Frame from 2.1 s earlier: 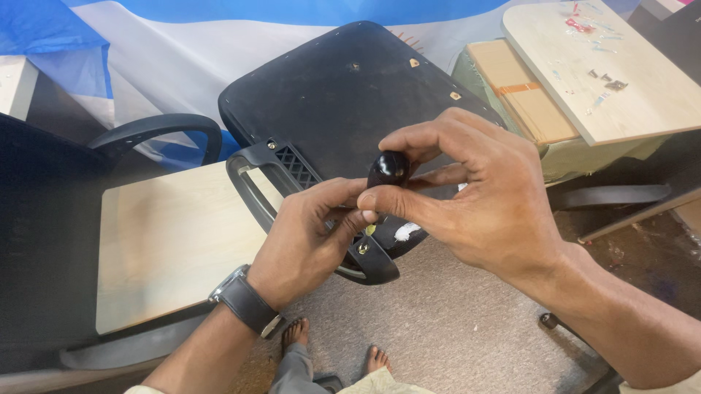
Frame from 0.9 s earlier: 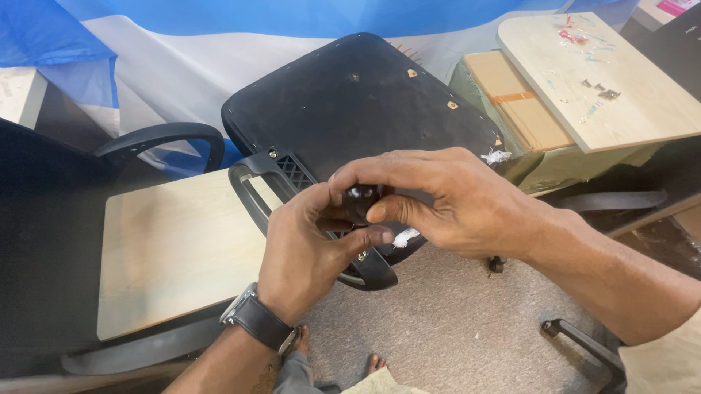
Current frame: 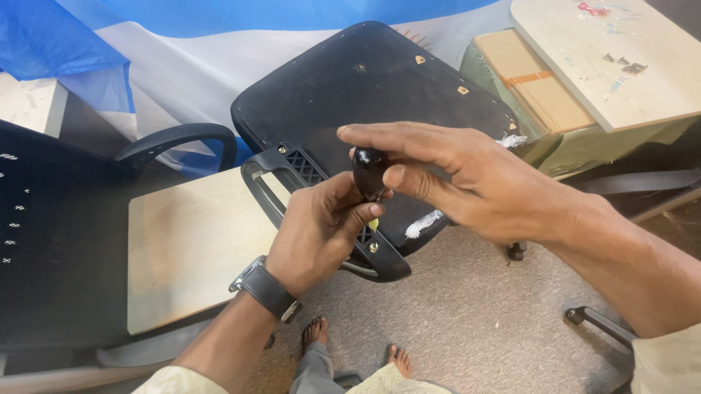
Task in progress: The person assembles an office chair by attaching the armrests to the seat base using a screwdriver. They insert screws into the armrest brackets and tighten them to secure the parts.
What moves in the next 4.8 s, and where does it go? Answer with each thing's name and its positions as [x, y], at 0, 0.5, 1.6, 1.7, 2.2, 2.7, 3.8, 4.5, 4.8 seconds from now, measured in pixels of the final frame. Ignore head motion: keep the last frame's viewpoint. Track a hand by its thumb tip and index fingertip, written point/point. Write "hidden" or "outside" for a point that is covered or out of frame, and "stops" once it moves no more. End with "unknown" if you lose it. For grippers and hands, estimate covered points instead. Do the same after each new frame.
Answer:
black-handled screwdriver: [370, 182] [378, 179] [363, 183] [362, 185] [371, 197] [385, 174] [395, 173] [379, 193] [392, 161]
left hand: [382, 210]/[385, 192] [383, 215]/[385, 205] [388, 222]/[371, 202] [394, 223]/[373, 199] [387, 226]/[382, 212] [395, 225]/[397, 200] [388, 218]/[392, 186] [401, 212]/[393, 190] [402, 211]/[399, 187]
right hand: [389, 187]/[348, 136] [379, 202]/[362, 142] [374, 198]/[350, 155] [369, 198]/[340, 158] [392, 204]/[352, 182] [338, 189]/[396, 171] [365, 200]/[356, 146] [390, 217]/[372, 194] [370, 182]/[363, 139]

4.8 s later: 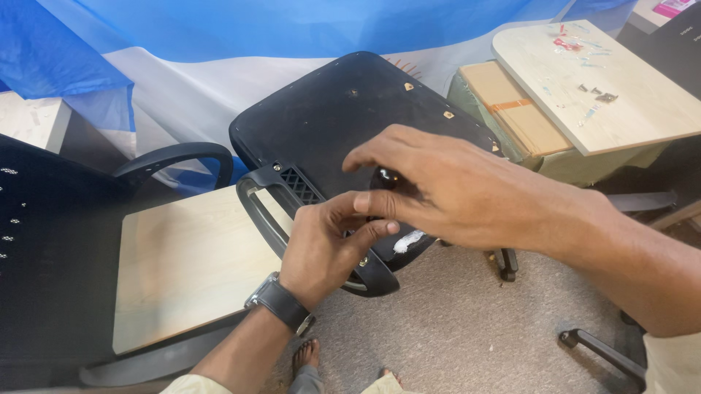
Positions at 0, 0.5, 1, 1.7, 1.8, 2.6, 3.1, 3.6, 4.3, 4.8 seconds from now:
black-handled screwdriver: [383, 183] [386, 174] [379, 203] [384, 182] [383, 183] [375, 201] [381, 187] [373, 216] [389, 176] [373, 208]
left hand: [394, 229]/[391, 207] [400, 226]/[382, 209] [386, 227]/[384, 207] [390, 226]/[381, 205] [389, 228]/[380, 207] [384, 231]/[380, 211] [391, 233]/[379, 210] [386, 232]/[383, 225] [393, 230]/[391, 213] [388, 230]/[375, 210]
right hand: [363, 202]/[357, 163] [368, 190]/[382, 168] [394, 217]/[371, 198] [359, 197]/[402, 184] [369, 199]/[404, 183] [355, 227]/[349, 194] [367, 209]/[404, 196] [413, 240]/[369, 210] [356, 193]/[412, 192] [388, 221]/[374, 207]

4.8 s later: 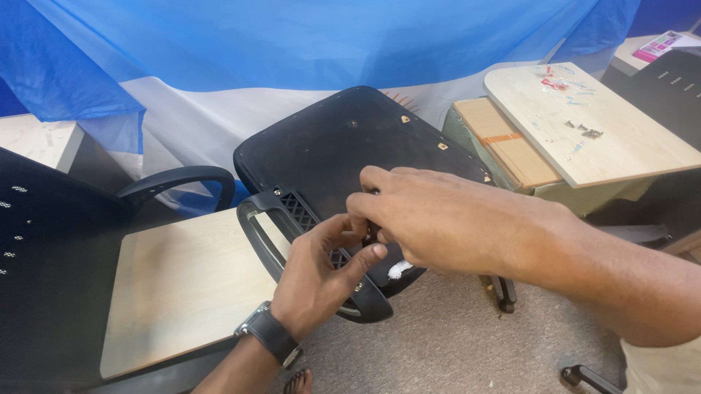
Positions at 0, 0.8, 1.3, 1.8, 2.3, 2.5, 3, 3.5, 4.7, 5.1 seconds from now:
black-handled screwdriver: [371, 232] [375, 222] [378, 237] [377, 198] [379, 228] [375, 221] [378, 229] [379, 218] [371, 206] [373, 220]
left hand: [385, 254]/[374, 234] [389, 262]/[371, 235] [387, 258]/[381, 246] [393, 252]/[367, 220] [348, 253]/[363, 202] [379, 245]/[380, 214] [385, 255]/[382, 224] [394, 255]/[371, 234] [397, 251]/[361, 229] [380, 247]/[382, 215]
right hand: [386, 245]/[372, 231] [359, 237]/[391, 229] [393, 247]/[377, 254] [356, 211]/[391, 187] [361, 216]/[379, 204] [379, 213]/[393, 209] [413, 226]/[357, 216] [354, 242]/[381, 216] [361, 227]/[376, 192] [387, 228]/[367, 200]

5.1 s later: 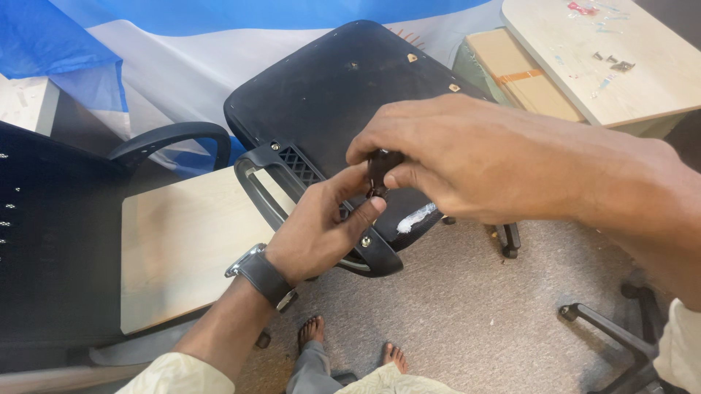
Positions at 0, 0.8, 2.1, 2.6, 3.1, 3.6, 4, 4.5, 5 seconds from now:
black-handled screwdriver: [379, 175] [389, 177] [380, 182] [380, 162] [373, 172] [383, 158] [368, 167] [369, 177] [383, 157]
left hand: [387, 205]/[390, 170] [403, 221]/[393, 179] [391, 214]/[390, 192] [400, 218]/[368, 201] [388, 214]/[385, 173] [391, 214]/[385, 188] [395, 212]/[365, 181] [374, 206]/[375, 180] [386, 212]/[379, 184]
right hand: [394, 183]/[372, 153] [387, 197]/[376, 154] [395, 203]/[368, 178] [368, 186]/[386, 137] [384, 181]/[366, 142] [353, 178]/[360, 115] [356, 183]/[350, 144] [396, 178]/[347, 152] [362, 173]/[387, 136]

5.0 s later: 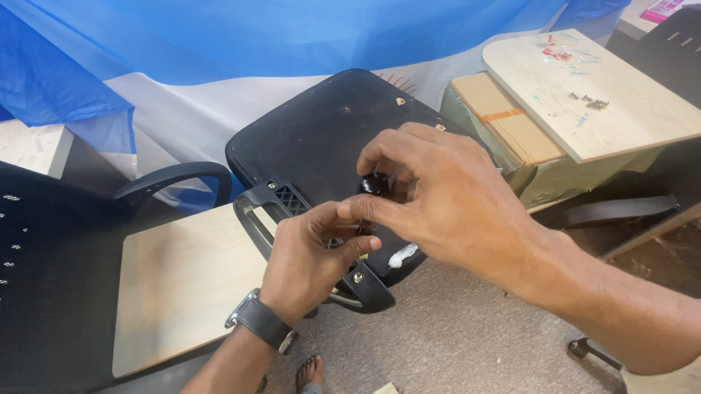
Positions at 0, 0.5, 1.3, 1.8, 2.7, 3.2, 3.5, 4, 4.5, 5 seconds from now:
black-handled screwdriver: [371, 193] [368, 208] [354, 213] [361, 219] [358, 214] [352, 226] [354, 208] stops
left hand: [377, 244]/[370, 217] [378, 242]/[374, 208] [378, 253]/[357, 221] [373, 248]/[372, 223] [382, 255]/[366, 214] [366, 257]/[368, 241] [371, 256]/[364, 237] [380, 252]/[363, 213] [364, 242]/[362, 224] [380, 245]/[360, 203]
right hand: [350, 209]/[373, 174] [380, 216]/[353, 183] [344, 235]/[349, 195] [374, 226]/[345, 200] [349, 237]/[350, 202] [367, 233]/[324, 215] [337, 228]/[346, 171] [357, 211]/[340, 179] [363, 219]/[336, 164] [364, 213]/[345, 176]

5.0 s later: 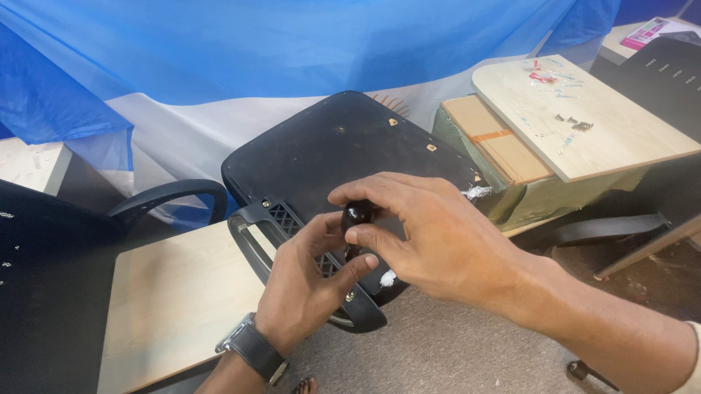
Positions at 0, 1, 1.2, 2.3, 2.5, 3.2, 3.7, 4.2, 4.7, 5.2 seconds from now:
black-handled screwdriver: [355, 224] [351, 226] [357, 228] [355, 231] [354, 224] [360, 218] [378, 211] [366, 212] [360, 211] [376, 206]
left hand: [375, 264]/[356, 221] [374, 269]/[355, 230] [361, 264]/[360, 236] [371, 264]/[366, 243] [372, 263]/[353, 250] [366, 255]/[365, 220] [388, 266]/[358, 244] [376, 252]/[372, 226] [384, 254]/[361, 216] [381, 260]/[370, 233]
right hand: [360, 233]/[342, 196] [354, 241]/[336, 202] [364, 237]/[328, 200] [366, 245]/[316, 204] [332, 251]/[342, 186] [364, 233]/[341, 189] [355, 236]/[361, 193] [369, 233]/[338, 189] [362, 229]/[346, 185] [357, 222]/[363, 181]

